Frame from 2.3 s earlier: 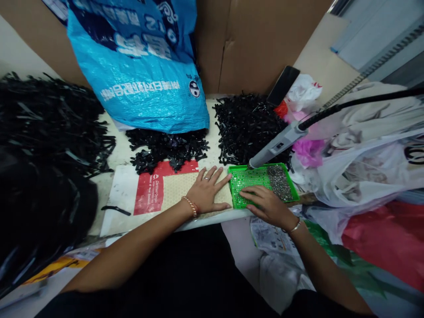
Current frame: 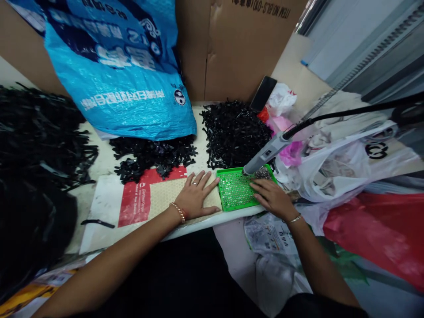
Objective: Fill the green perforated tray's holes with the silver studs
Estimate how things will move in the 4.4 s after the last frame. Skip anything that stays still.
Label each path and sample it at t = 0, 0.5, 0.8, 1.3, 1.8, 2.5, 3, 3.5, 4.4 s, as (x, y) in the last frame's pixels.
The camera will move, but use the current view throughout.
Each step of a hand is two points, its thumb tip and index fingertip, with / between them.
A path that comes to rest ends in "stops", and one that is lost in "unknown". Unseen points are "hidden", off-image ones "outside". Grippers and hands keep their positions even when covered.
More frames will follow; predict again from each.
right hand: (255, 195)/(250, 186) (252, 188)/(248, 177) (260, 187)/(254, 177) (264, 198)/(257, 188) (269, 204)/(260, 199) (266, 203)/(262, 202) (257, 202)/(250, 198) (257, 208)/(250, 204) (262, 204)/(257, 196)

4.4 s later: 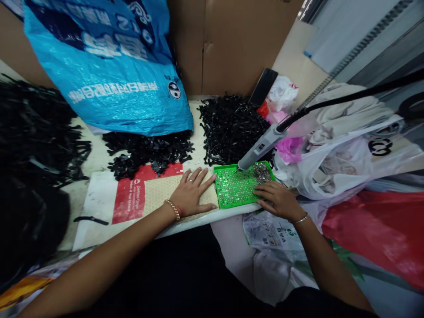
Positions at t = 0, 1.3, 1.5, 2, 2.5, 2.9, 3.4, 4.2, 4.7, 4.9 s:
right hand: (260, 201)/(254, 194) (253, 174)/(250, 175) (232, 178)/(229, 178) (226, 188)/(217, 179) (224, 187)/(217, 175) (223, 189)/(216, 177) (217, 183)/(213, 172) (235, 185)/(229, 174) (242, 188)/(236, 175) (236, 190)/(231, 176)

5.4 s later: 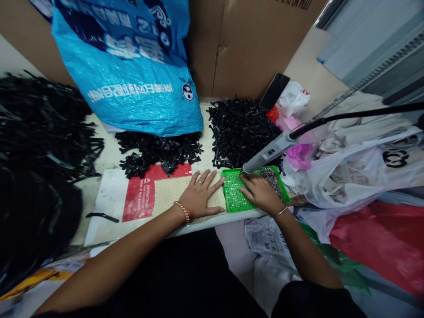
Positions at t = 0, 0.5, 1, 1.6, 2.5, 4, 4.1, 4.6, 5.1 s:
right hand: (243, 188)/(242, 176) (237, 189)/(234, 176) (247, 186)/(246, 175) (227, 184)/(224, 174) (239, 187)/(237, 176) (250, 193)/(248, 180) (251, 195)/(249, 181) (240, 195)/(242, 179) (241, 193)/(244, 177)

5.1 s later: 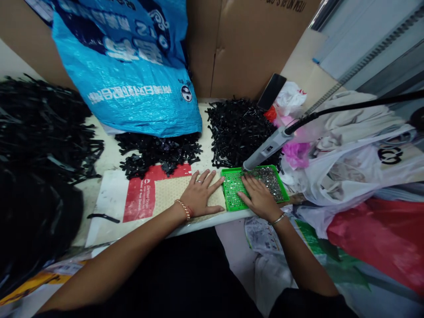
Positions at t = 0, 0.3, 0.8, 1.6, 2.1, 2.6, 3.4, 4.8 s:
right hand: (241, 192)/(243, 177) (237, 193)/(238, 177) (240, 190)/(240, 175) (245, 203)/(242, 186) (240, 204)/(237, 186) (230, 206)/(224, 188) (254, 187)/(253, 174) (269, 202)/(261, 188)

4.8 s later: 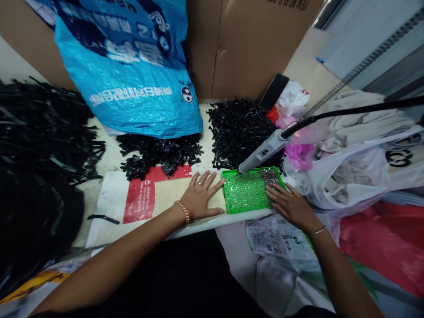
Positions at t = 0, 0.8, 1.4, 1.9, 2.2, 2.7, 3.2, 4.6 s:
right hand: (270, 204)/(262, 190) (265, 211)/(256, 203) (248, 202)/(241, 191) (254, 190)/(254, 176) (253, 189)/(252, 177) (271, 206)/(264, 192) (269, 199)/(262, 187) (277, 204)/(270, 201)

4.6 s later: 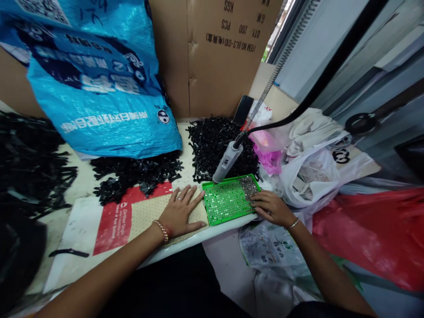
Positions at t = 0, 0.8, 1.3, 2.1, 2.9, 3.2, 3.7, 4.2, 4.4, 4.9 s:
right hand: (254, 209)/(248, 207) (250, 201)/(242, 191) (246, 202)/(238, 192) (249, 193)/(247, 187) (219, 190)/(217, 190) (222, 188)/(217, 188) (220, 204)/(216, 188) (224, 201)/(221, 187) (214, 207)/(209, 193) (210, 204)/(204, 192)

